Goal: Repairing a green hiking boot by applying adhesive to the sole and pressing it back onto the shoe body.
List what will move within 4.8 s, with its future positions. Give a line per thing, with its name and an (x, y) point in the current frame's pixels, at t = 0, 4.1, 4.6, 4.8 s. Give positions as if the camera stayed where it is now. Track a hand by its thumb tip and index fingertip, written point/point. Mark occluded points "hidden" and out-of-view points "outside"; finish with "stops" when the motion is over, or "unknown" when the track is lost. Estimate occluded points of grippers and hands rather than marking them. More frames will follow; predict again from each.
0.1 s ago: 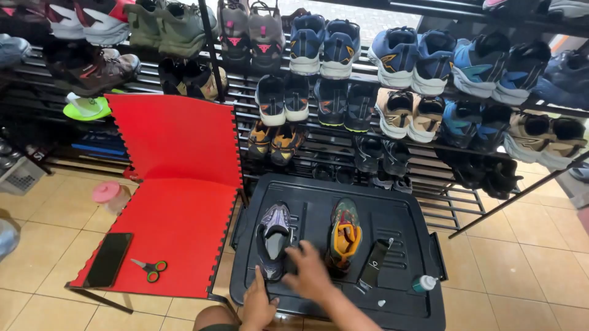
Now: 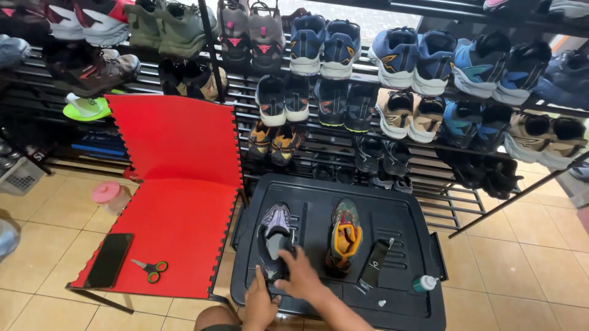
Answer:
green hiking boot with orange laces: (344, 236) outside outside outside
left hand: (279, 297)/(256, 266) outside outside outside

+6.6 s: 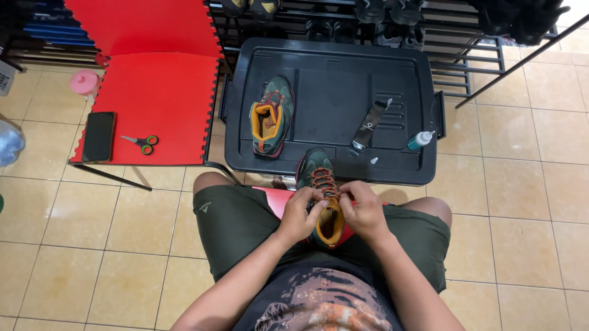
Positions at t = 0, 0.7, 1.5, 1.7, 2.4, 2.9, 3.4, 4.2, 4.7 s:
left hand: (326, 201)/(321, 200) (324, 198)/(319, 197) (266, 188)/(257, 181) (330, 214)/(321, 188) (316, 206)/(326, 200) (327, 213)/(327, 189) (307, 214)/(309, 210) (299, 210)/(298, 208) (311, 176)/(307, 171)
right hand: (344, 192)/(341, 188) (379, 171)/(378, 160) (376, 223)/(381, 226) (335, 212)/(340, 197) (344, 214)/(345, 215) (337, 197)/(340, 182) (308, 212)/(318, 197) (324, 213)/(323, 198) (341, 190)/(336, 187)

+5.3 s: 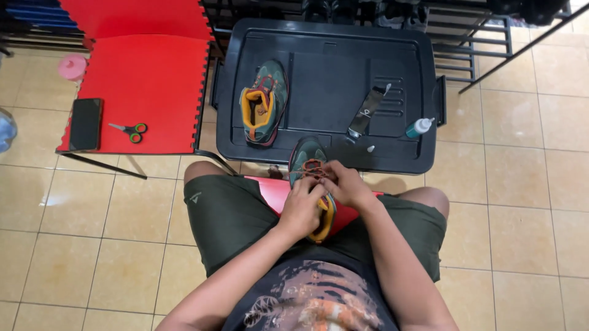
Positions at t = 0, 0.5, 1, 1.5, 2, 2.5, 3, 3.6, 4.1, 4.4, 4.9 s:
green hiking boot with orange laces: (313, 184) (313, 188) (313, 188) (314, 197) (317, 185) (318, 188) (318, 198) (341, 201) (318, 217) (311, 206) (307, 181)
left hand: (319, 208)/(324, 192) (311, 206)/(323, 196) (310, 203)/(323, 198) (311, 186)/(317, 177) (312, 189)/(314, 183) (316, 188)/(314, 184) (309, 181)/(309, 178) (317, 232)/(334, 183) (335, 284)/(310, 179) (321, 248)/(301, 175) (321, 194)/(279, 156)
right hand: (325, 182)/(323, 173) (333, 205)/(330, 200) (335, 203)/(335, 209) (327, 178)/(330, 172) (313, 189)/(314, 191) (312, 192)/(315, 192) (332, 197)/(331, 191) (384, 225)/(410, 187) (380, 249)/(375, 235) (367, 211)/(375, 215) (344, 182)/(348, 187)

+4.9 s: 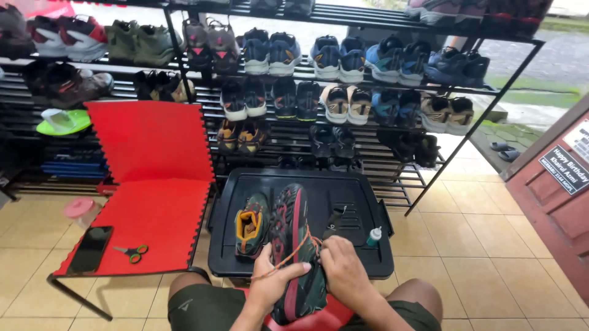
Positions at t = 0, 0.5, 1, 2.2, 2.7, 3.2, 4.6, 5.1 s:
green hiking boot with orange laces: (296, 256) (278, 237) (284, 224) (287, 232) (298, 258) (298, 269) (298, 278) (300, 282)
left hand: (308, 261)/(274, 244) (296, 247)/(261, 227) (315, 265)/(278, 229) (310, 270)/(273, 234) (290, 287)/(289, 242) (281, 287)/(292, 248) (297, 297)/(296, 258) (298, 292)/(279, 260)
right hand: (322, 255)/(325, 259) (345, 316)/(339, 317) (332, 251)/(336, 237) (324, 266)/(321, 269) (355, 261)/(349, 243) (333, 284)/(336, 268) (322, 288)/(320, 284) (323, 291)/(326, 293)

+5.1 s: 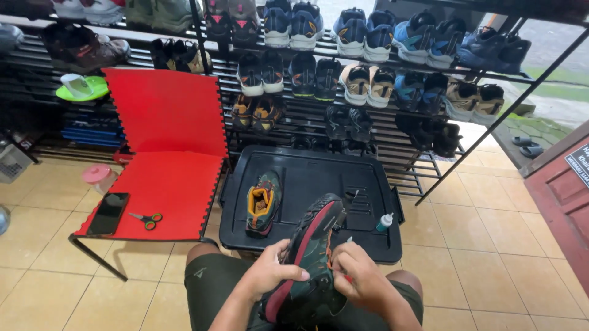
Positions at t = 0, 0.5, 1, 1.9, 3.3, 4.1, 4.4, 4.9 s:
green hiking boot with orange laces: (310, 262) (258, 218) (290, 234) (307, 256) (310, 260) (310, 265) (314, 266) (323, 262)
left hand: (308, 272)/(290, 240) (272, 234)/(246, 212) (274, 257)/(275, 212) (295, 272)/(305, 235) (296, 277)/(308, 240) (302, 269)/(317, 255) (310, 269)/(318, 259) (323, 265)/(329, 249)
right hand: (333, 273)/(336, 275) (367, 281)/(369, 289) (354, 246)/(352, 234) (342, 258)/(334, 252) (359, 250)/(360, 249) (336, 267)/(332, 260) (338, 263)/(339, 265) (348, 262)/(348, 263)

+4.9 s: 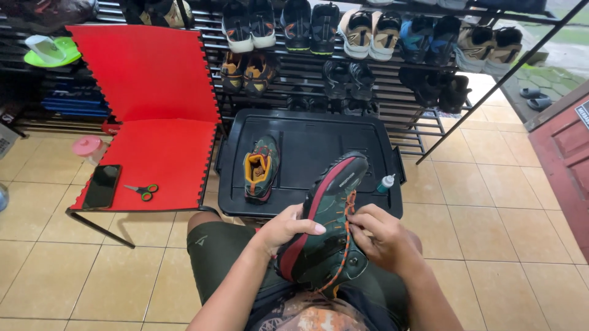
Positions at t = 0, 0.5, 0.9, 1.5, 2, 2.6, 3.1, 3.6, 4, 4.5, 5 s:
green hiking boot with orange laces: (325, 225) (322, 227) (318, 223) (319, 224) (321, 223) (317, 230) (318, 231) (319, 227) (318, 223) (321, 216) (321, 209)
left hand: (325, 229)/(331, 212) (318, 232)/(323, 214) (311, 232)/(320, 214) (311, 235)/(322, 211) (318, 230)/(328, 211) (306, 239)/(321, 220) (310, 235)/(327, 221) (311, 238)/(321, 213) (320, 234)/(315, 204) (315, 238)/(314, 203) (318, 247)/(313, 186)
right hand: (350, 225)/(351, 226) (373, 209)/(370, 204) (367, 208)/(362, 208) (366, 212)/(357, 203) (350, 222)/(344, 210) (411, 201)/(412, 209) (347, 229)/(342, 220) (350, 218)/(349, 217) (392, 201)/(395, 191) (359, 199)/(354, 201) (346, 213)/(351, 214)

